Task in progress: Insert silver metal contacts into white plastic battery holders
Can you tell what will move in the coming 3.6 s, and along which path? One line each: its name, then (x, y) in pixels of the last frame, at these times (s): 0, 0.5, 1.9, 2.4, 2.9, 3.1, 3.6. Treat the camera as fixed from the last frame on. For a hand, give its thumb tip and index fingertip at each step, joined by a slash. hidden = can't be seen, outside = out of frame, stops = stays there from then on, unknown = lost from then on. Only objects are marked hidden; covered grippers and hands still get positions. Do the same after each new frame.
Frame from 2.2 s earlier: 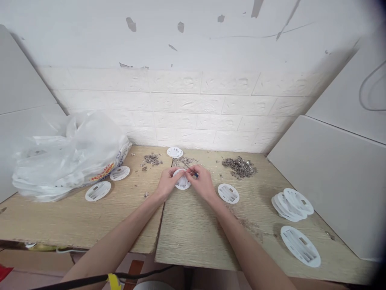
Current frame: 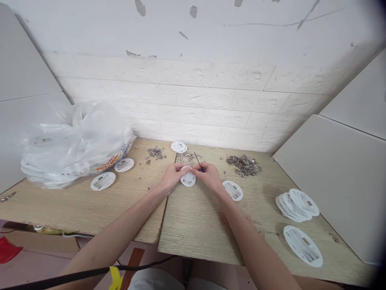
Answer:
round white plastic battery holder: (188, 176) (187, 178) (187, 177) (189, 162) (183, 163) stops
left hand: (193, 168)/(192, 168) (193, 170)/(193, 169) (192, 172)/(191, 169) (185, 159)/(189, 158) (182, 156)/(188, 156) stops
right hand: (193, 170)/(193, 171) (190, 172)/(191, 169) (191, 170)/(191, 168) (198, 160)/(194, 163) (195, 167)/(193, 171) stops

